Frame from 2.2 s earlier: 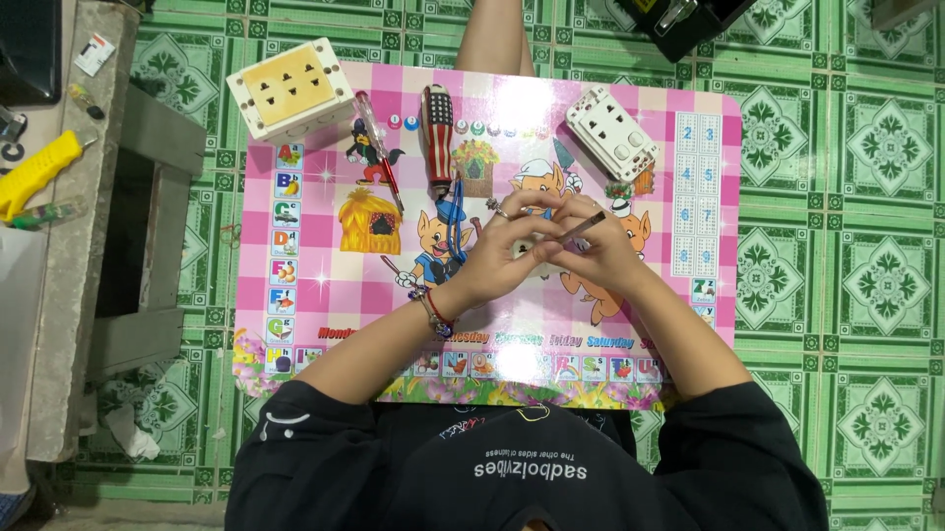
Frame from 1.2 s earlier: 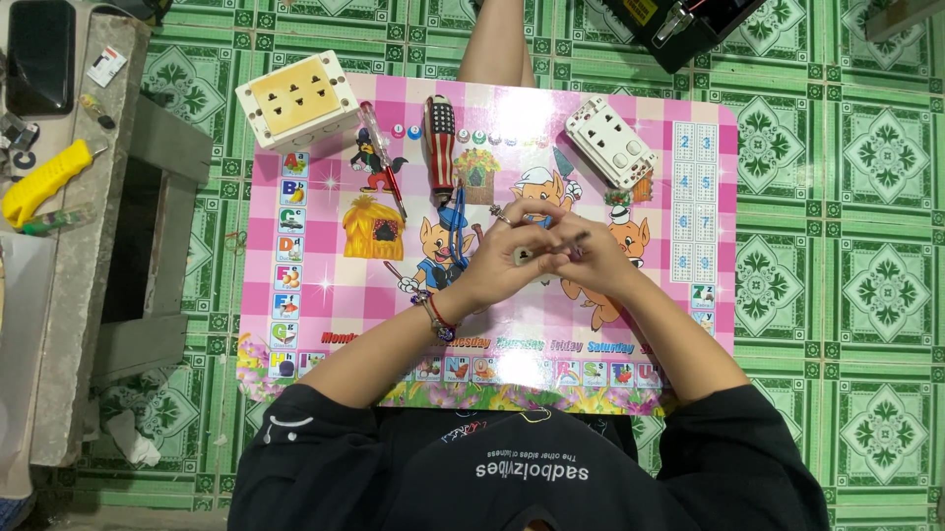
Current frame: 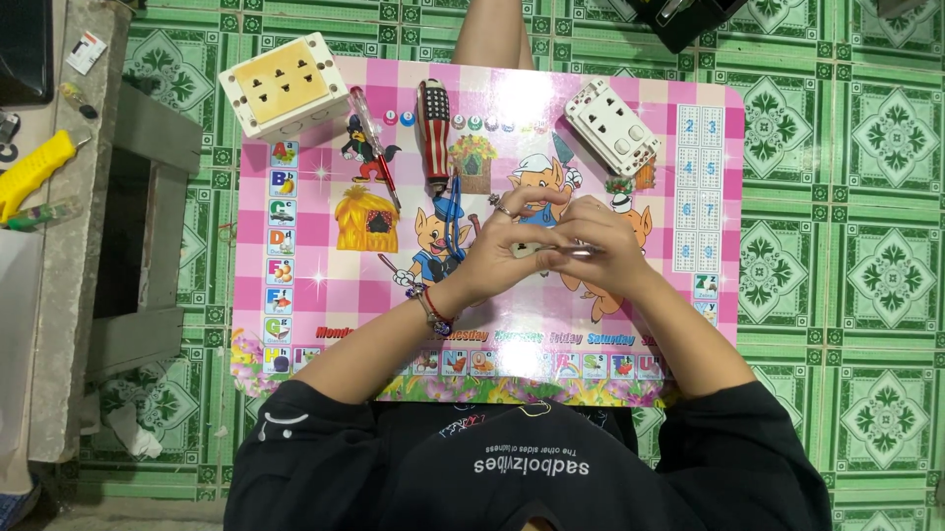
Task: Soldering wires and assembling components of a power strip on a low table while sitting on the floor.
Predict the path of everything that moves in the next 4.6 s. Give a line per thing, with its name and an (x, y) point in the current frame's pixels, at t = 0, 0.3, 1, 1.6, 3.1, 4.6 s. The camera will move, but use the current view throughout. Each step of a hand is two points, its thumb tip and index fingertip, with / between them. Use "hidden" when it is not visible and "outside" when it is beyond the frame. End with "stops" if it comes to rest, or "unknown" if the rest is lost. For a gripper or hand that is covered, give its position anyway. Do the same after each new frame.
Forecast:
long metal screwdriver shaft: (569, 248) (587, 224) (617, 232) (619, 230) (625, 210) (618, 207)
left hand: (565, 258)/(571, 245) (536, 231)/(542, 161) (529, 227)/(555, 186) (527, 226)/(555, 191) (538, 259)/(538, 238) (523, 245)/(532, 239)
right hand: (540, 255)/(552, 247) (548, 242)/(548, 242) (552, 240)/(557, 223) (553, 247)/(557, 224) (584, 198)/(581, 192) (577, 195)/(572, 193)

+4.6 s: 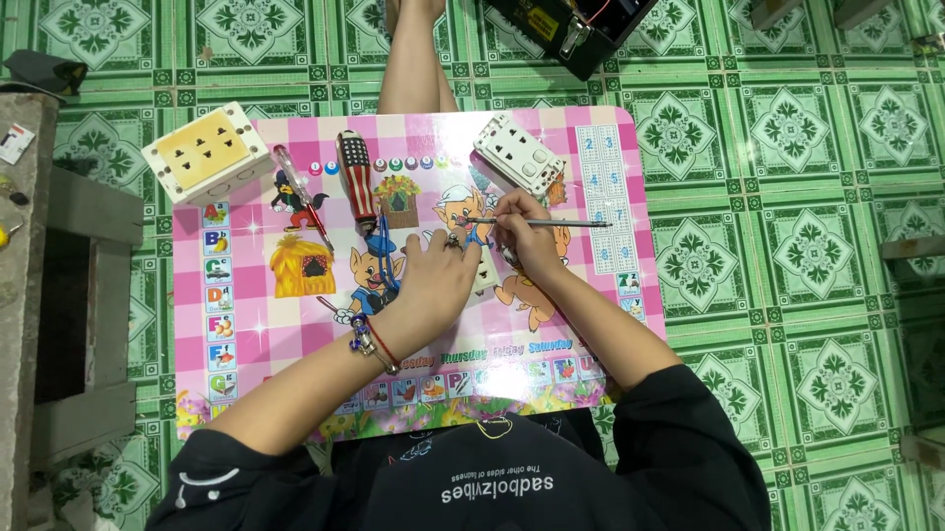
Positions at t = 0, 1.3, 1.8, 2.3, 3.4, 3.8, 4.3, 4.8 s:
left hand: (458, 269)/(465, 263) (472, 271)/(461, 259) (468, 265)/(470, 273) (470, 262)/(471, 271) (474, 272)/(472, 259) (475, 266)/(470, 256) (477, 272)/(470, 259) (489, 266)/(473, 257)

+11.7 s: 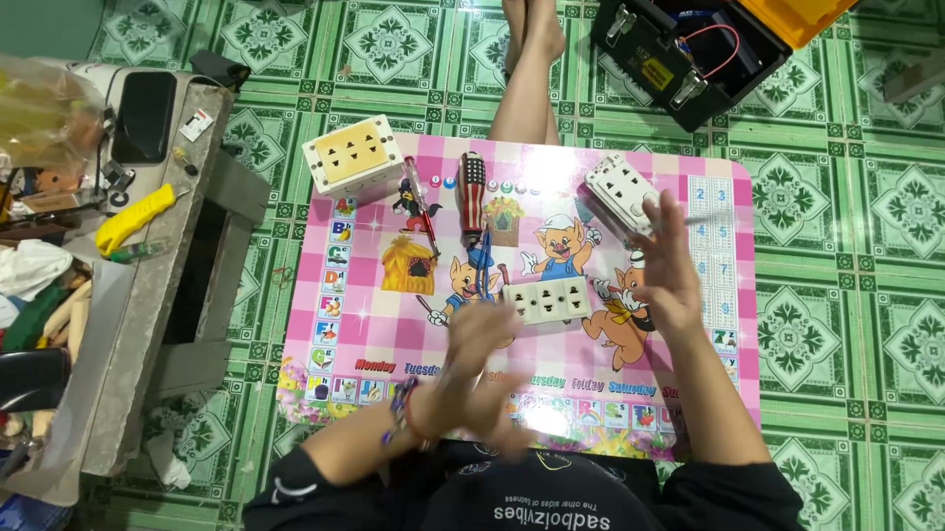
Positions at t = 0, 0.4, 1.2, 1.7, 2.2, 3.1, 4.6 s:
long metal screwdriver shaft: (697, 220) (664, 236) (627, 246) (635, 242) (615, 241) (588, 252) (579, 243)
cream three-outlet power strip cover: (546, 301) (546, 302) (547, 303) (543, 300) (515, 259) (499, 246) (543, 300)
left hand: (517, 437)/(520, 383) (551, 313)/(554, 278) (565, 320)/(554, 275) (551, 321)/(551, 273) (531, 283)/(519, 249) (501, 254)/(503, 237) (552, 318)/(554, 277)
right hand: (635, 281)/(670, 204) (647, 253)/(652, 215) (653, 236)/(624, 242) (654, 235)/(626, 237) (617, 257)/(604, 230) (591, 266)/(579, 256) (599, 259)/(587, 253)

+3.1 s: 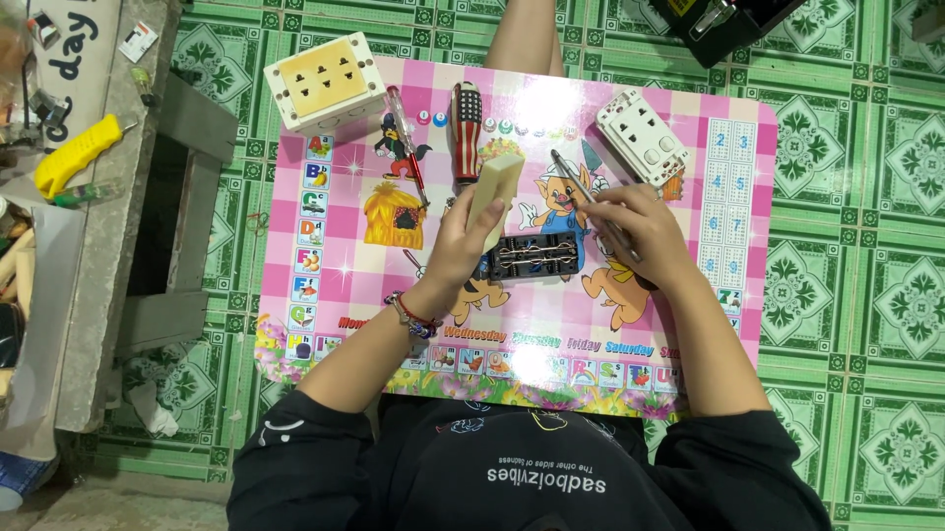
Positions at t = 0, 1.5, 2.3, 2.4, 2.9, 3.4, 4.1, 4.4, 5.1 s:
cream three-outlet power strip cover: (495, 195) (540, 255) (534, 253) (534, 253) (534, 254) (536, 250) (355, 178) (355, 180) (358, 187)
white socket panel with switches: (639, 137) (639, 137) (639, 137) (639, 137) (639, 137) (639, 137) (637, 137) (651, 152) (564, 247)
left hand: (497, 204)/(499, 183) (549, 275)/(554, 231) (468, 183)/(457, 161) (436, 167)/(427, 157) (537, 292)/(546, 222) (543, 278)/(543, 225) (386, 185)/(326, 156) (433, 180)/(386, 130) (546, 268)/(534, 228)
right hand: (594, 218)/(582, 207) (604, 211)/(592, 204) (610, 209)/(600, 198) (609, 209)/(600, 198) (554, 275)/(549, 230) (550, 279)/(548, 220) (631, 182)/(667, 137) (673, 157)/(672, 146) (599, 253)/(574, 230)

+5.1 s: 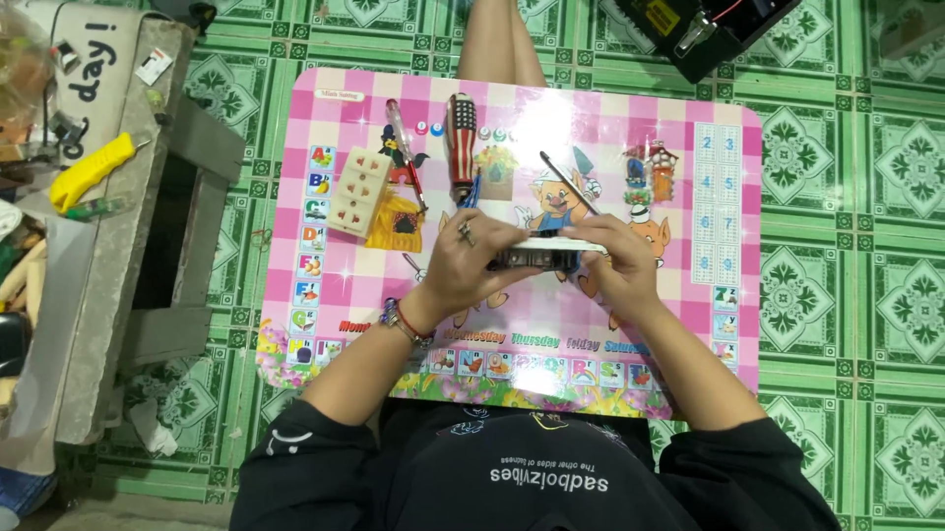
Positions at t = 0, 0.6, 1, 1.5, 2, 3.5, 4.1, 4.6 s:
black power strip base with blue wires: (534, 261) (526, 256) (609, 274) (620, 274) (622, 282) stops
white socket panel with switches: (558, 248) (440, 176) (452, 191) (444, 170) (513, 270) stops
red and clear tester screwdriver: (408, 153) (408, 153) (408, 153) (408, 153) (408, 153) (608, 258) (625, 230) (627, 230)
left hand: (541, 269)/(528, 228) (449, 205)/(397, 191) (465, 216)/(419, 202) (459, 201)/(410, 183) (511, 280)/(485, 249) (543, 287)/(541, 278) (534, 293)/(528, 217) (512, 300)/(511, 238)
right hand: (592, 252)/(567, 232) (524, 297)/(512, 253) (603, 297)/(599, 265) (559, 270)/(567, 255) (590, 225)/(590, 211) (617, 248)/(570, 243) (648, 217)/(608, 220) (648, 218)/(611, 219)

